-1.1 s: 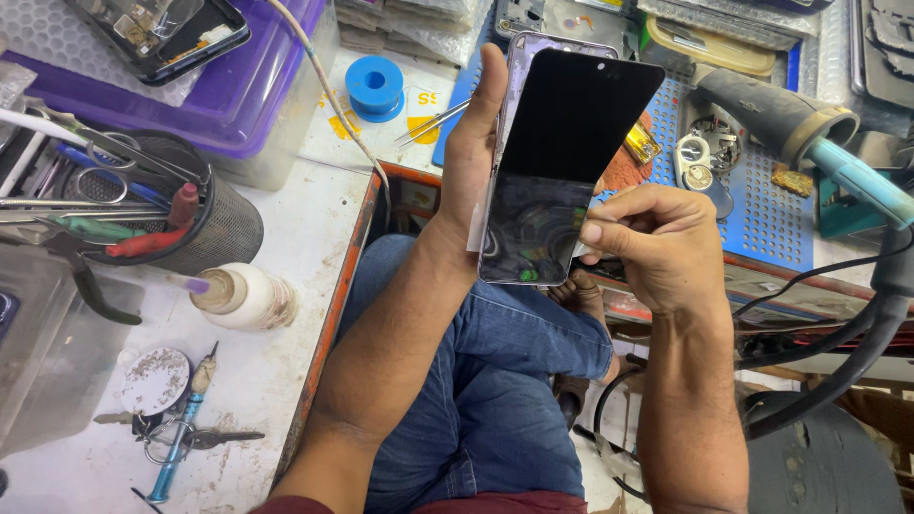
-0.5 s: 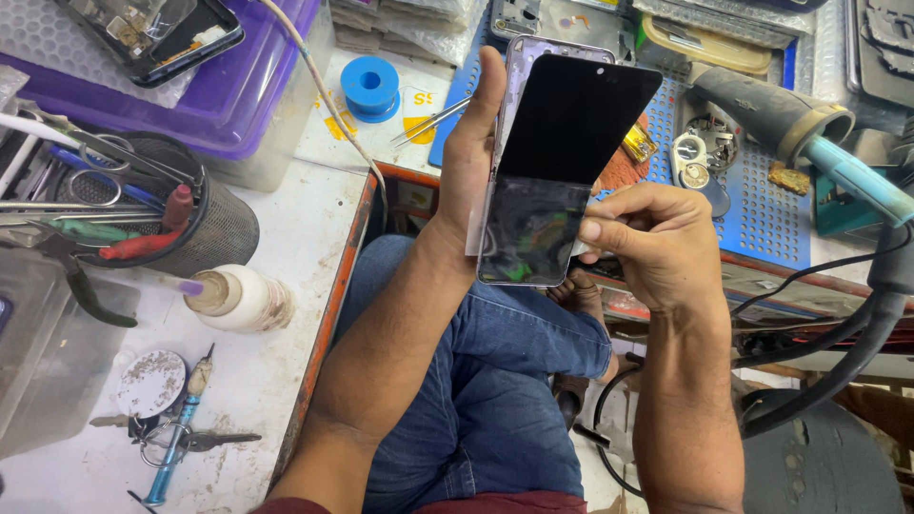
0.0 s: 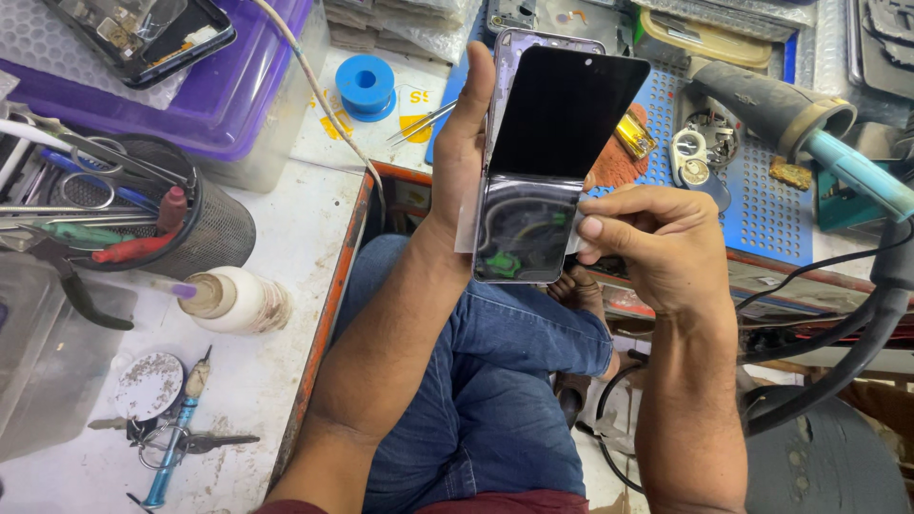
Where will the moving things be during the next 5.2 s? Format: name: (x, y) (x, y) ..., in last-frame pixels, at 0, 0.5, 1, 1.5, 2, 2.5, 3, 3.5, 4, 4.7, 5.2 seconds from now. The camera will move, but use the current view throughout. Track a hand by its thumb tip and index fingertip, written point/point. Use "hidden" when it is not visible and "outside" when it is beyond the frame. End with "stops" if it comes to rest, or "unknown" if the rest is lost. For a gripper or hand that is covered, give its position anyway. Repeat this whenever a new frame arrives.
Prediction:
purple flip phone chassis: (531, 158) (534, 159) (534, 158) (532, 160) (535, 158) (525, 153) (499, 141) (517, 125) (514, 120) (487, 104) (483, 107)
foldable display panel: (537, 174) (542, 173) (541, 173) (539, 174) (535, 165) (527, 155) (510, 142) (548, 129) (569, 142) (619, 162) (694, 223)
thin clear plastic pry sheet: (520, 226) (527, 225) (517, 223) (515, 223) (516, 202) (648, 88) (568, 111) stops
left hand: (471, 49)/(563, 90) (476, 47)/(565, 97) (473, 52)/(560, 84) (478, 48)/(563, 85) (467, 52)/(568, 94) (449, 51)/(562, 76) (428, 38)/(528, 35) (519, 89)/(518, 28) (514, 104)/(509, 32) (465, 111)/(463, 27) (449, 78)/(483, 20)
right hand: (593, 224)/(593, 201) (599, 227)/(602, 205) (587, 228)/(595, 211) (588, 230)/(596, 211) (593, 205)/(598, 184) (697, 132)/(723, 108) (632, 96)/(668, 53) (517, 169)/(571, 65) (549, 179)/(609, 69) (621, 194)/(689, 87) (792, 260)/(705, 135)

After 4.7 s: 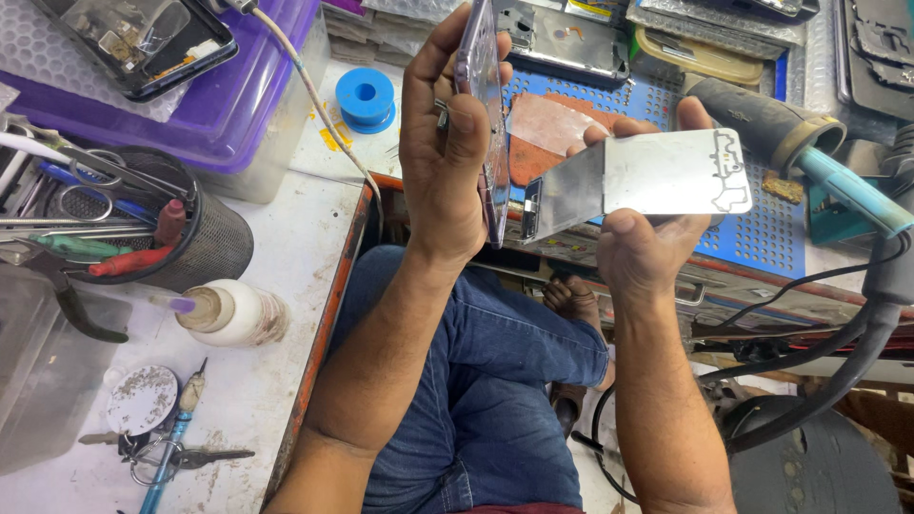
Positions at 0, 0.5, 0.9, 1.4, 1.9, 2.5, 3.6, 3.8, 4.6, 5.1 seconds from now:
purple flip phone chassis: (487, 121) (483, 124) (507, 124) (491, 140) (499, 148) (491, 130) (504, 133) (504, 134) (494, 128) (519, 168)
foldable display panel: (614, 178) (687, 238) (688, 249) (692, 250) (746, 197) outside outside outside outside outside
left hand: (466, 128)/(464, 47) (450, 96)/(483, 41) (451, 86)/(496, 40) (401, 57)/(534, 69) (411, 60)/(523, 53) (413, 46)/(519, 50) (434, 54)/(537, 57) (436, 54)/(541, 58) (422, 59)/(525, 54) (437, 93)/(526, 66)
right hand: (617, 210)/(681, 107) (782, 275)/(697, 153) (776, 286)/(699, 158) (788, 288)/(702, 170) (873, 233)/(758, 107) outside outside outside outside (486, 273)/(589, 170)

